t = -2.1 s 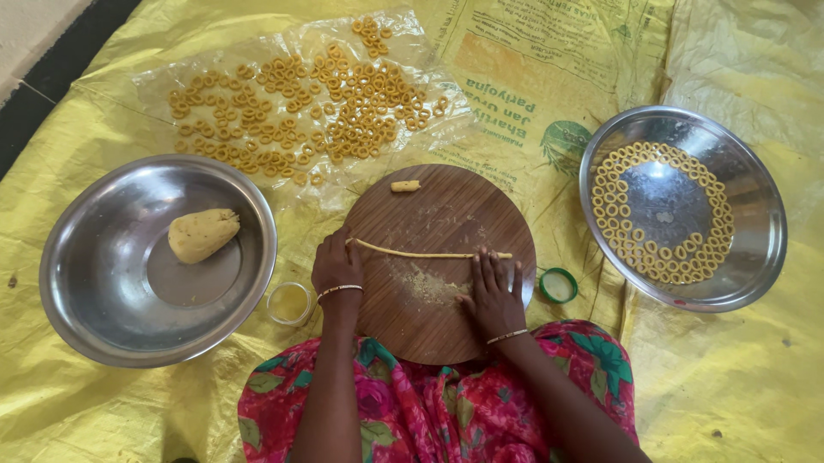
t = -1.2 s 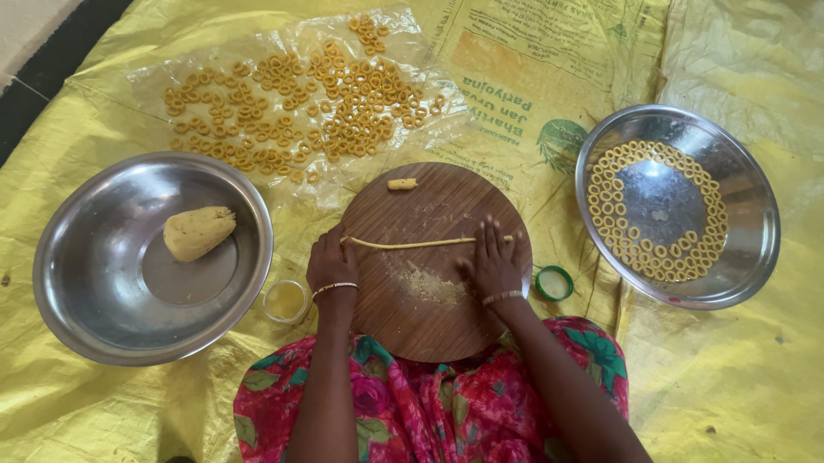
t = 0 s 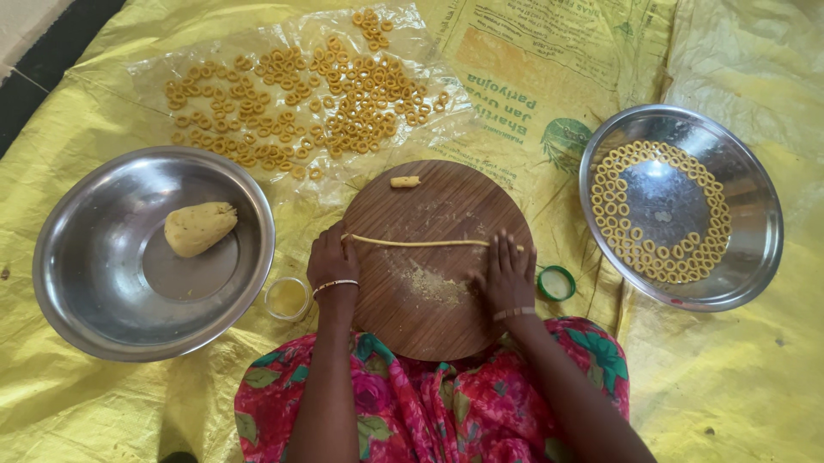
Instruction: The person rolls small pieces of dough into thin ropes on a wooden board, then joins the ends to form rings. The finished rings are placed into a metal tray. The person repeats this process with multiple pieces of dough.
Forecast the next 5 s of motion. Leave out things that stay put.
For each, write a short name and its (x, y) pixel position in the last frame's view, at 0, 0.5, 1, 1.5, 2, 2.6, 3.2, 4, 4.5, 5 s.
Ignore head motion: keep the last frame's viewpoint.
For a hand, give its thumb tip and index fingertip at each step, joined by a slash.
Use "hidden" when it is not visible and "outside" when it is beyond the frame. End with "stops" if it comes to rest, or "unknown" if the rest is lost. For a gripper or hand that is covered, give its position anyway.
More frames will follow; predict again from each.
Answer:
long thin dough rope: (431, 243) (432, 241) (434, 247) (409, 245) (397, 250) (393, 249) (398, 248) (404, 252) stops
left hand: (348, 238)/(341, 223) (348, 239)/(340, 223) (349, 235)/(341, 221) (319, 230)/(309, 213) (313, 233)/(300, 214) (316, 231)/(303, 212) stops
right hand: (471, 270)/(495, 235) (474, 248)/(503, 217) (518, 250)/(516, 238) (498, 253)/(493, 243) (447, 268)/(459, 234) (442, 258)/(458, 223) (446, 255)/(467, 218) (455, 291)/(481, 250) (458, 296)/(485, 254) (477, 263)/(483, 234)

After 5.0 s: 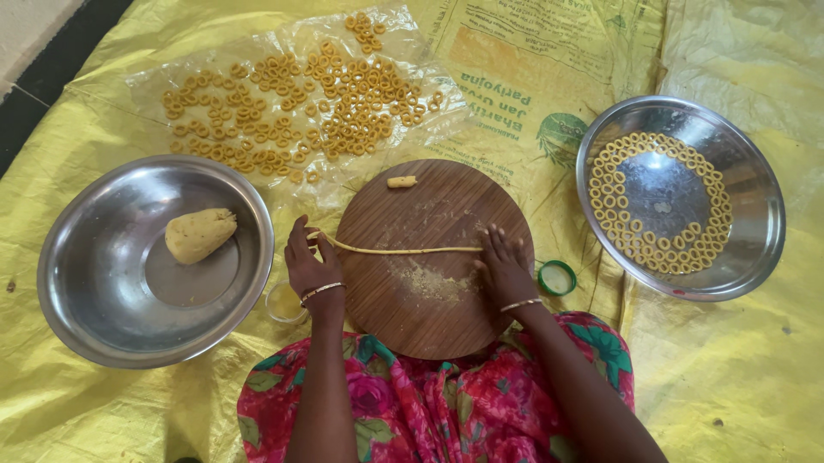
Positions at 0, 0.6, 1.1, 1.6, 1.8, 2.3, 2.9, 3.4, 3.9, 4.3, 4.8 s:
long thin dough rope: (407, 251) (417, 247) (457, 249) (475, 196) (457, 217) (454, 220) (460, 225) stops
short curved dough piece: hidden (492, 232) (504, 245) stops
left hand: (321, 235)/(304, 216) (375, 242)/(352, 218) (452, 271)/(446, 229) (395, 259)/(387, 253) (411, 264)/(415, 268) (424, 263)/(426, 263) (428, 265)/(429, 261) (434, 267)/(431, 264) (433, 269)/(431, 256) (409, 253)/(406, 250) (414, 258)/(410, 253)
right hand: (479, 261)/(485, 231) (497, 243)/(495, 226) (461, 259)/(456, 254) (457, 237)/(460, 225) (436, 286)/(431, 268) (448, 276)/(447, 269) (448, 270)/(446, 263) (449, 266)/(446, 260) (443, 273)/(438, 259) (442, 266)/(444, 253) (437, 265)/(435, 256)

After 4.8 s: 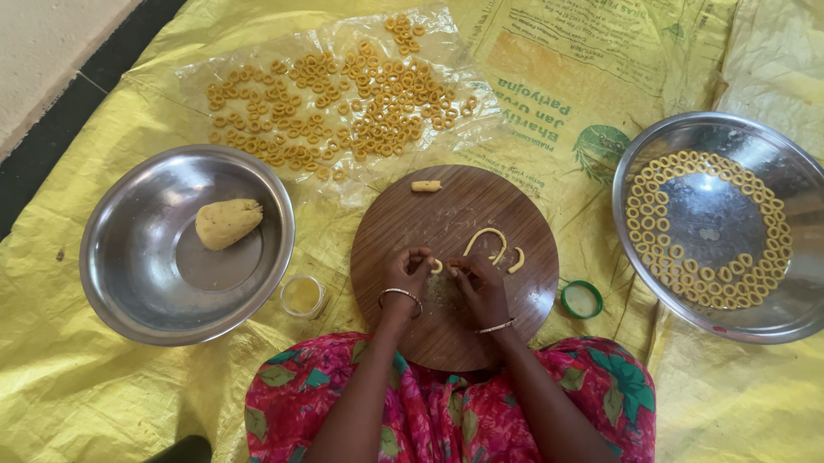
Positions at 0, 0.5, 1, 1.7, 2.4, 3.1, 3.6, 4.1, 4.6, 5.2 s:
long thin dough rope: (484, 230) (484, 230) (484, 230) (484, 230) (484, 230) (482, 229) (482, 229) (475, 245) stops
small dough ring: (435, 266) (443, 270) (446, 268) (445, 268) (446, 270) (396, 246) stops
left hand: (432, 260)/(429, 255) (439, 263)/(437, 260) (439, 264)/(437, 256) (436, 261)/(439, 259) (436, 266)/(437, 258) (393, 248)/(391, 242) (411, 248)/(418, 253) (444, 262)/(444, 261) (440, 262)/(443, 256) (445, 268)/(444, 265)
right hand: (452, 272)/(452, 262) (453, 269)/(455, 260) (459, 266)/(457, 260) (457, 269)/(455, 263) (456, 268)/(453, 262) (448, 286)/(440, 269) (455, 268)/(456, 258) (463, 287)/(461, 279) (455, 275)/(456, 271) (462, 270)/(461, 267)

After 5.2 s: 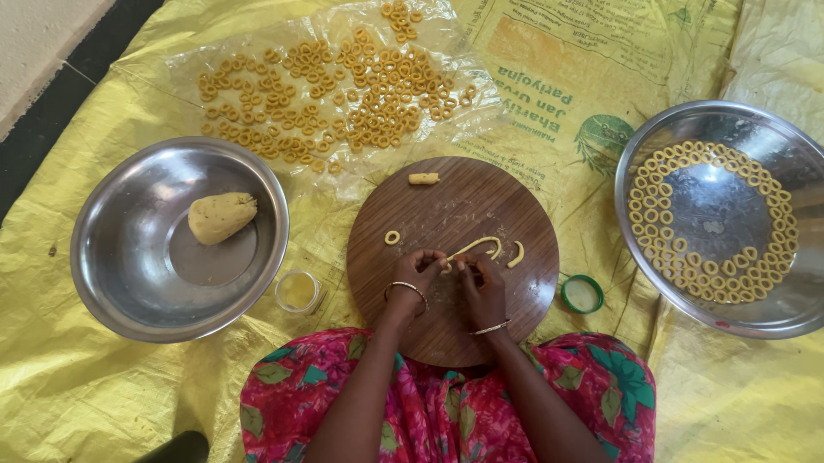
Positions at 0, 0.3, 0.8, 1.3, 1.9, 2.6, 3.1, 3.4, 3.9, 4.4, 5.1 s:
long thin dough rope: (479, 240) (485, 240) (489, 245) (491, 248) (491, 248) (491, 248) (491, 248) (491, 248) (491, 248) (447, 273) (484, 241)
small dough ring: hidden hidden (428, 250) (444, 264) (444, 256) (436, 251) (436, 250) (435, 250) (438, 247) (414, 246) (434, 257)
left hand: (445, 262)/(444, 259) (448, 266)/(445, 259) (427, 248)/(423, 244) (439, 255)/(439, 254) (436, 253)/(437, 247) (425, 250)/(423, 244) (426, 250)/(427, 248) (429, 251)/(429, 248) (424, 248)/(422, 239) (408, 247)/(406, 241) (429, 251)/(431, 243)
right hand: (461, 264)/(460, 261) (455, 270)/(452, 257) (447, 273)/(447, 265) (455, 262)/(456, 255) (459, 251)/(453, 242) (448, 251)/(443, 242) (447, 250)/(442, 241) (446, 251)/(441, 242) (452, 248)/(446, 238) (452, 255)/(449, 244) (485, 223)/(488, 216)

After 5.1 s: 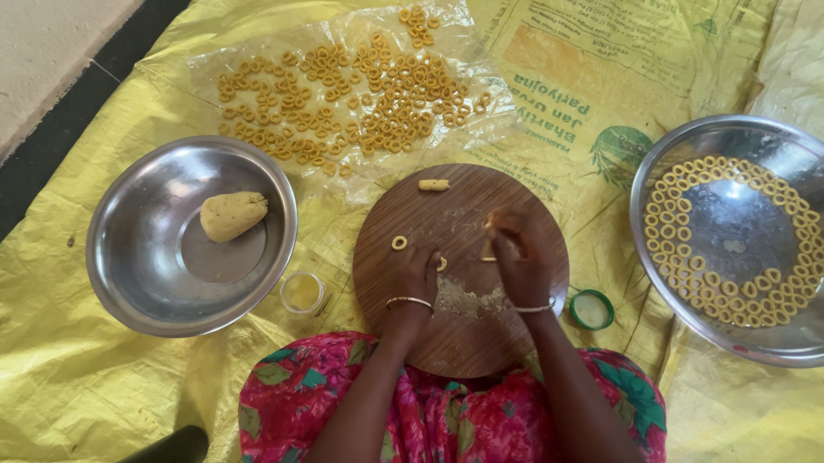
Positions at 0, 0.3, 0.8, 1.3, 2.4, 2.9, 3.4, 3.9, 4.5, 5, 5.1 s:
long thin dough rope: (489, 251) (459, 241) (462, 241) (461, 245) (474, 256) (481, 230) stops
right hand: (491, 233)/(494, 226) (441, 291)/(443, 278) (461, 265)/(458, 260) (454, 267)/(457, 260) (469, 259)/(466, 246) (460, 252)/(459, 241) (467, 252)/(466, 256) (477, 252)/(472, 243) (456, 257)/(452, 256) stops

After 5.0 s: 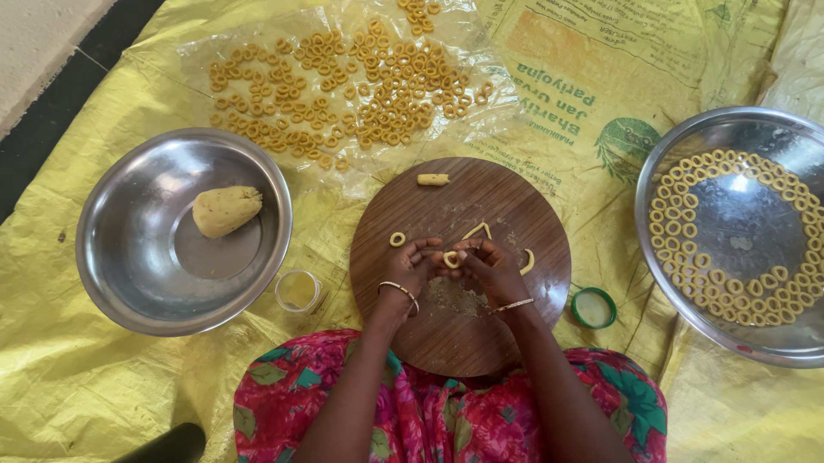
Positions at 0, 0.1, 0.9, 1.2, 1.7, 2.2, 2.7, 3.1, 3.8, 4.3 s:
short curved dough piece: (530, 262) (530, 262) (530, 262) (530, 262) (530, 262) (530, 262) (530, 262) (530, 262) (487, 250) (480, 244)
small dough ring: (452, 258) (451, 260) (451, 260) (447, 260) (447, 259) (438, 252) (401, 263) stops
left hand: (439, 254)/(438, 243) (437, 252)/(438, 244) (441, 254)/(441, 248) (443, 259)/(437, 246) (442, 263)/(440, 243) (434, 253)/(430, 244) (393, 257)/(392, 249) (405, 255)/(403, 249) (409, 246)/(409, 241) (474, 265)/(481, 256)
right hand: (462, 252)/(457, 249) (461, 252)/(457, 249) (463, 249)/(454, 247) (460, 253)/(447, 249) (459, 257)/(454, 252) (481, 249)/(473, 237) (485, 243)/(483, 231) (469, 240)/(466, 228) (492, 228)/(502, 231) (494, 239)/(489, 229)

